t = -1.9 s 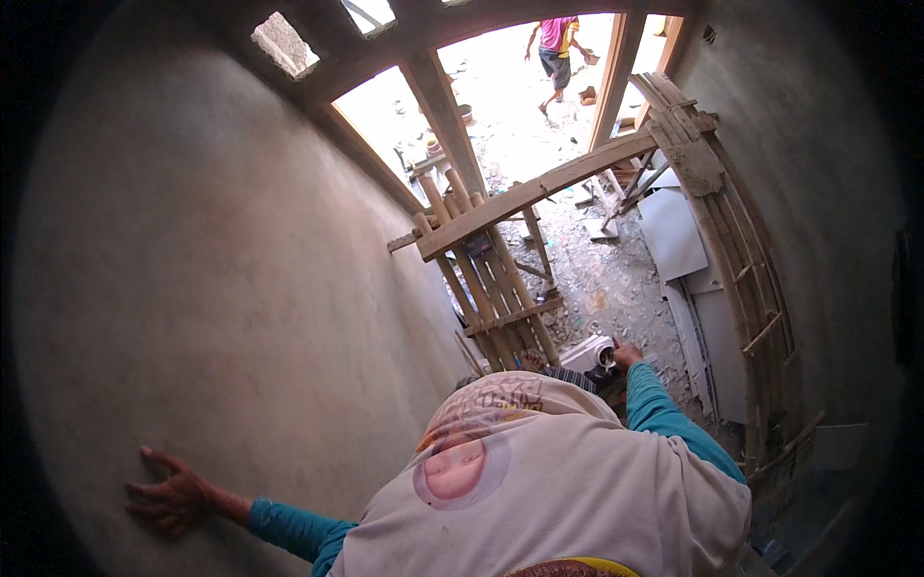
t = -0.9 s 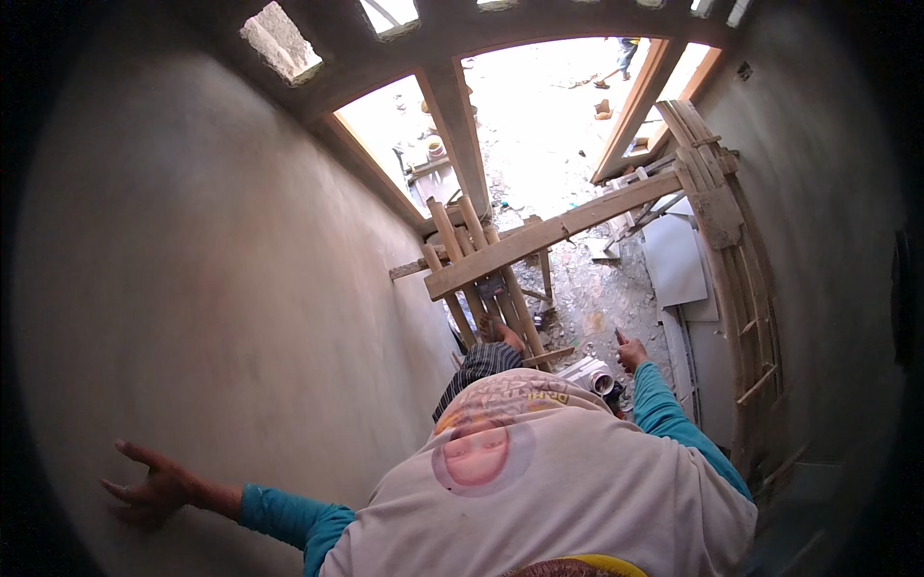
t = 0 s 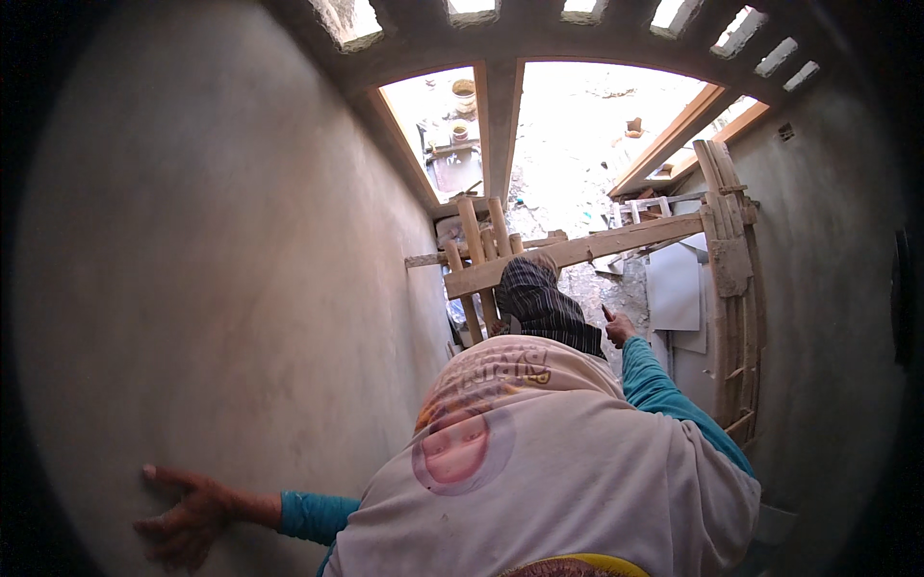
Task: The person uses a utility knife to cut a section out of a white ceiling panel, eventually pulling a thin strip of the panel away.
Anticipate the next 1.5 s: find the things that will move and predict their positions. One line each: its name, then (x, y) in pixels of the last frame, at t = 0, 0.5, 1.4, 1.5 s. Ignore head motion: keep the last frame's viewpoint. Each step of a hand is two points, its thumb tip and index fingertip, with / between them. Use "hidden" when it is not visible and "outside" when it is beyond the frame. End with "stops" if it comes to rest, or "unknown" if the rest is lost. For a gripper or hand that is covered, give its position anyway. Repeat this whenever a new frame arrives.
red utility knife: (608, 314) (616, 298) (601, 273) (600, 270)
right hand: (608, 326)/(607, 326) (615, 311)/(615, 311) (610, 289)/(613, 287) (610, 283)/(613, 282)

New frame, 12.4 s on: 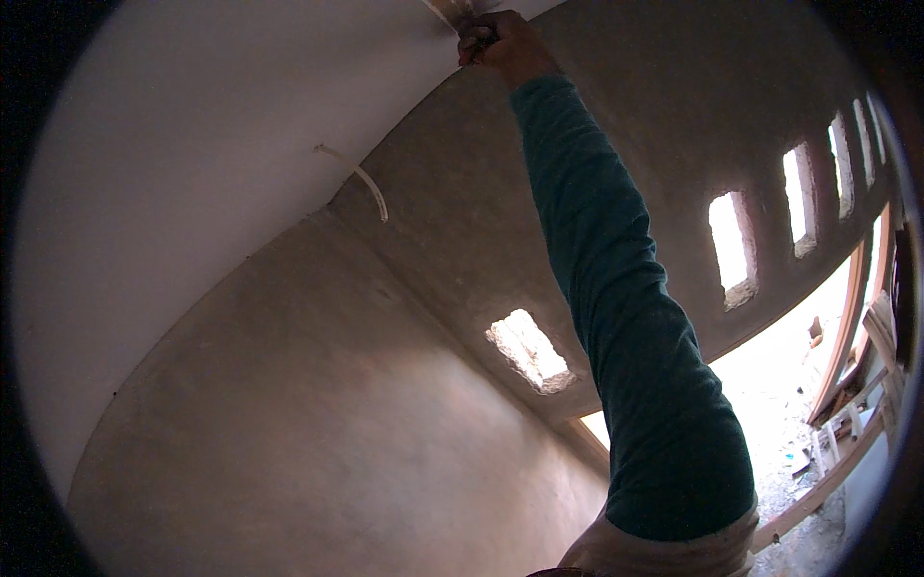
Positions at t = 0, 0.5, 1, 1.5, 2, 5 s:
red utility knife: (484, 35) (465, 44) (515, 107) outside (490, 58) (486, 13)
right hand: (473, 16)/(457, 27) (478, 15)/(458, 30) (489, 82)/(498, 91) (496, 1)/outside (514, 74)/(492, 55) (459, 3)/(445, 12)

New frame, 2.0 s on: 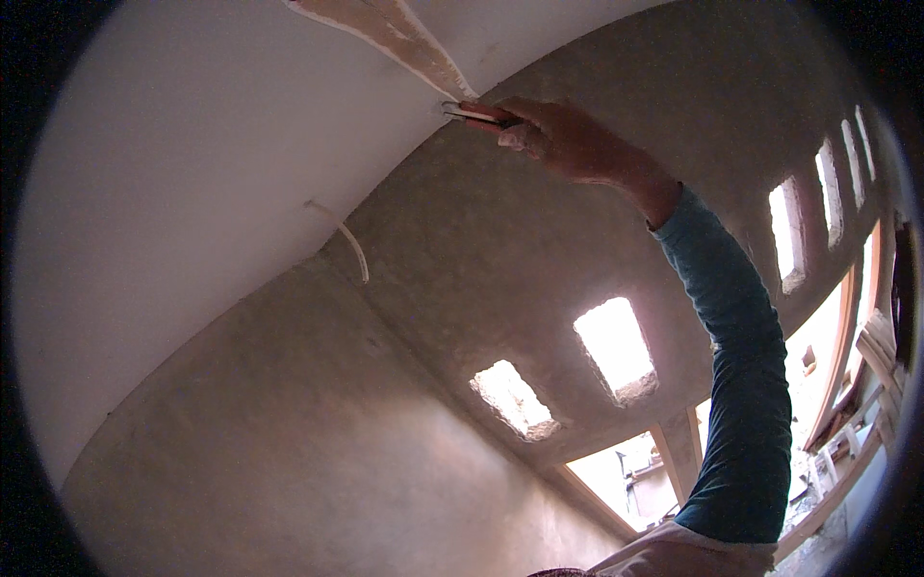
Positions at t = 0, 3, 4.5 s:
red utility knife: (481, 115) (479, 67) (457, 88)
right hand: (502, 134)/(483, 112) (453, 56)/(440, 66) (432, 88)/(435, 94)

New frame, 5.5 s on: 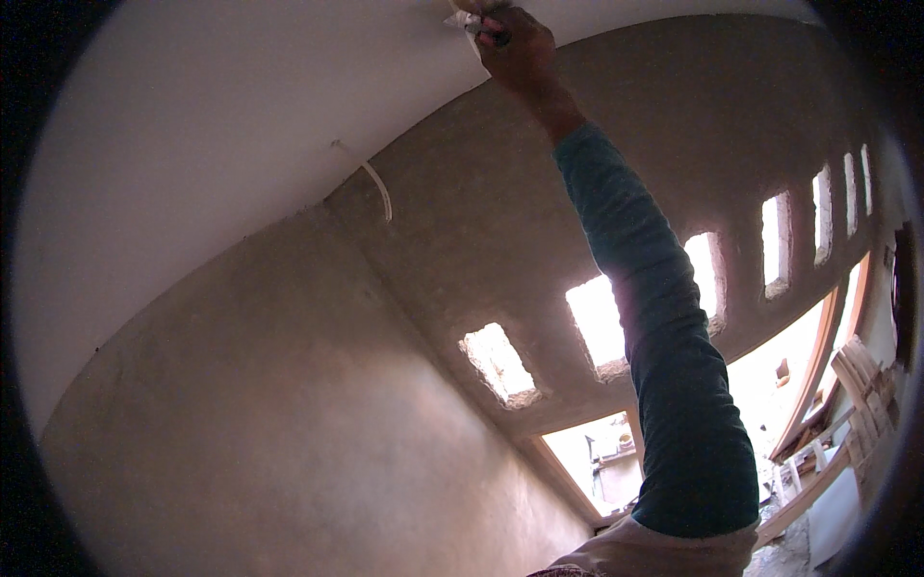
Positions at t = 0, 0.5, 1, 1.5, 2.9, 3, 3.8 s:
red utility knife: (488, 29) (484, 42) (493, 36) (466, 91) (530, 29) (525, 30) (483, 12)
right hand: (476, 25)/(486, 15) (470, 44)/(483, 35) (484, 41)/(492, 25) (478, 87)/(483, 70) (505, 28)/(507, 35) (500, 30)/(504, 35) (468, 19)/(479, 13)

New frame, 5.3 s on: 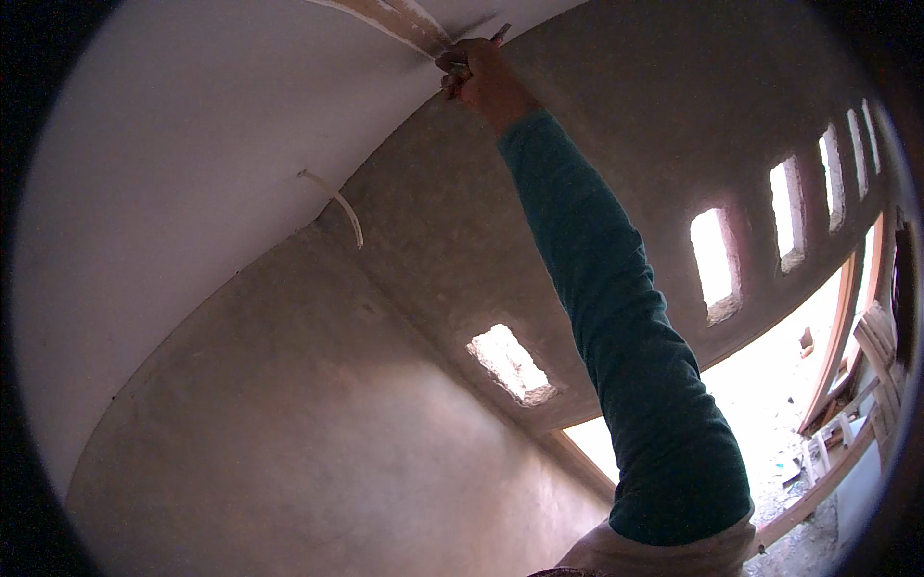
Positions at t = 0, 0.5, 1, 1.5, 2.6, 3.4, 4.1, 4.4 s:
red utility knife: (489, 43) (472, 59) (455, 56) (456, 55) (451, 68) (463, 56) (462, 67) (440, 71)
right hand: (447, 55)/(441, 56) (440, 66)/(436, 66) (462, 48)/(446, 52) (448, 53)/(438, 52) (439, 73)/(429, 66) (457, 46)/(449, 48) (462, 54)/(447, 61) (449, 43)/(438, 55)

